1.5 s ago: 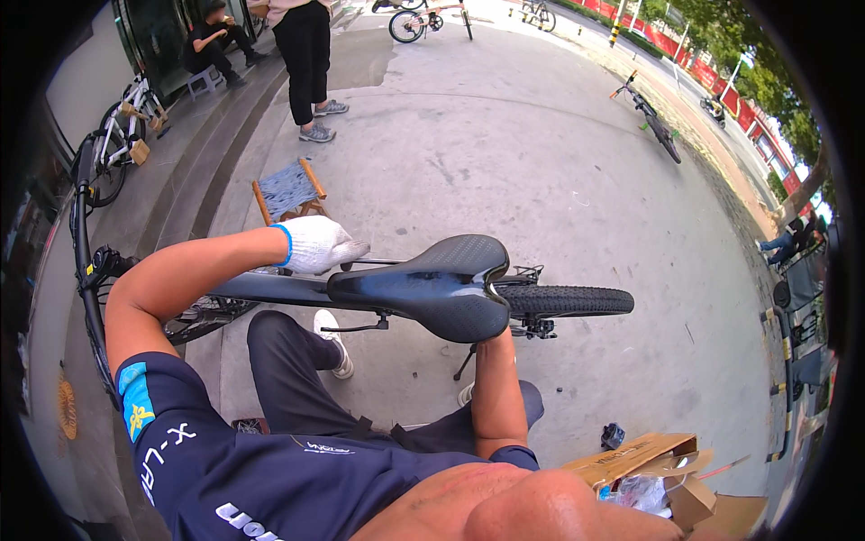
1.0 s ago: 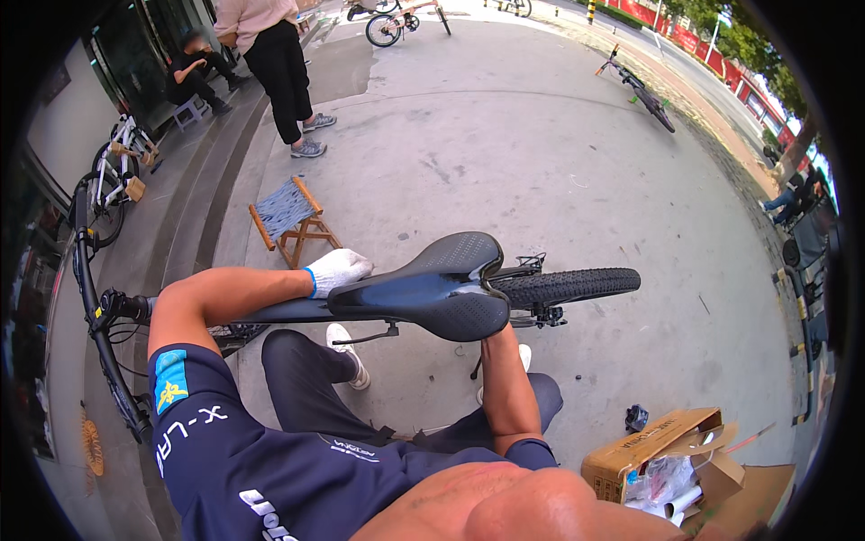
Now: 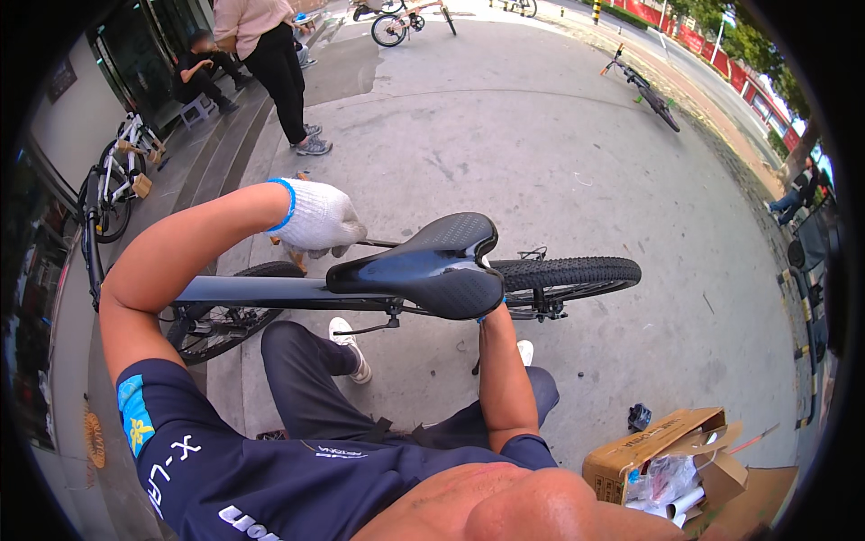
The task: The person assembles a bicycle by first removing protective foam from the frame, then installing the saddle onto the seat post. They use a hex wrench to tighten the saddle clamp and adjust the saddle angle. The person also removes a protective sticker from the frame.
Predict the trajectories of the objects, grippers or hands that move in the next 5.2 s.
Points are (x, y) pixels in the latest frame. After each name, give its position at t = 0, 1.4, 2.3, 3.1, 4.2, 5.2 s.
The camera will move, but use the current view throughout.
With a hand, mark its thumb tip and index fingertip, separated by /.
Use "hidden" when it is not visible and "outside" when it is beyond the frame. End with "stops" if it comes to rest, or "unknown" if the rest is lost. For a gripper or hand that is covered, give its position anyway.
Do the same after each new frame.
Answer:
metal socket wrench: (376, 243) (397, 196) (342, 214) (449, 278) (406, 268) (457, 269)
dark gray mountain bicycle: (318, 292) (353, 268) (287, 269) (350, 275) (295, 260) (346, 272)
left hand: (358, 229)/(327, 255) (392, 201)/(362, 203) (364, 248)/(379, 236) (432, 198)/(419, 204) (436, 240)/(418, 206) (436, 233)/(418, 199)
right hand: (435, 269)/(418, 258) (458, 228)/(449, 220) (381, 297)/(392, 258) (440, 297)/(428, 298) (419, 267)/(380, 287) (457, 272)/(437, 288)

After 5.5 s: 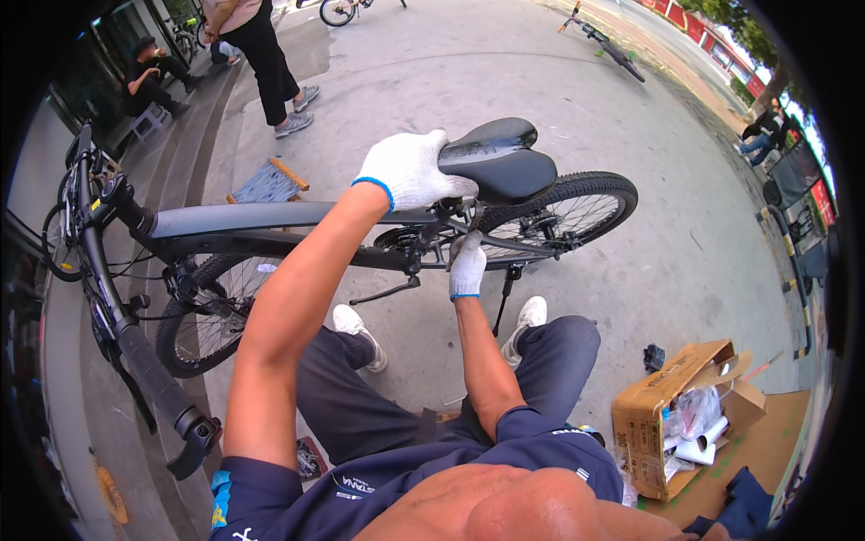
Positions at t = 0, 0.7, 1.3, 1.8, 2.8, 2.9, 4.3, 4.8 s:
metal socket wrench: (472, 226) (443, 239) (476, 226) (465, 236) (464, 221) (465, 221) (593, 320) (551, 411)
left hand: (468, 190)/(440, 153) (472, 187)/(437, 154) (474, 178)/(440, 148) (475, 179)/(440, 150) (480, 179)/(439, 152) (480, 178)/(440, 152) (430, 347)/(439, 333) (418, 370)/(418, 348)
right hand: (477, 229)/(455, 253) (451, 240)/(409, 265) (477, 229)/(454, 251) (471, 236)/(442, 256) (447, 228)/(445, 232) (446, 227)/(445, 231) (589, 327)/(573, 336) (541, 417)/(542, 424)

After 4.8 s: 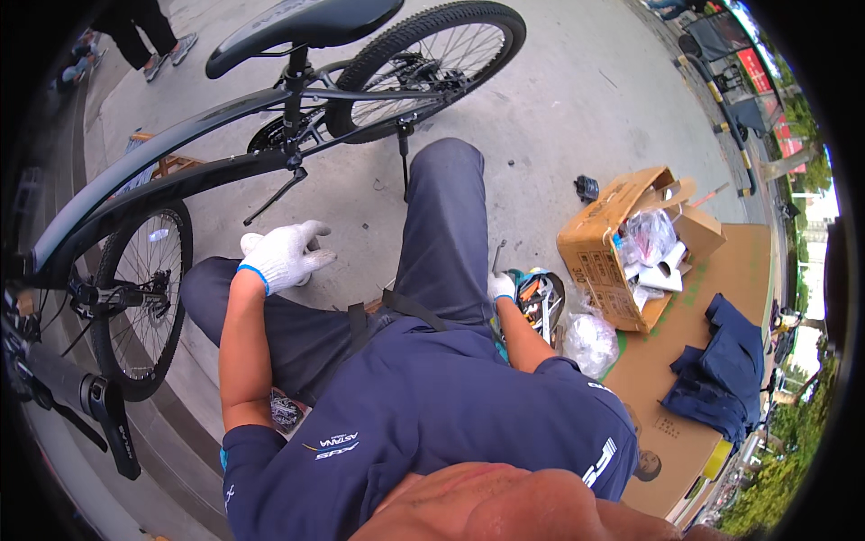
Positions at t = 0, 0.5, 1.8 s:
metal socket wrench: (495, 261) (479, 285) hidden
dark gray mountain bicycle: (236, 142) (236, 142) (222, 159)
right hand: (486, 270)/(491, 277) (469, 300)/(473, 306) (300, 4)/outside

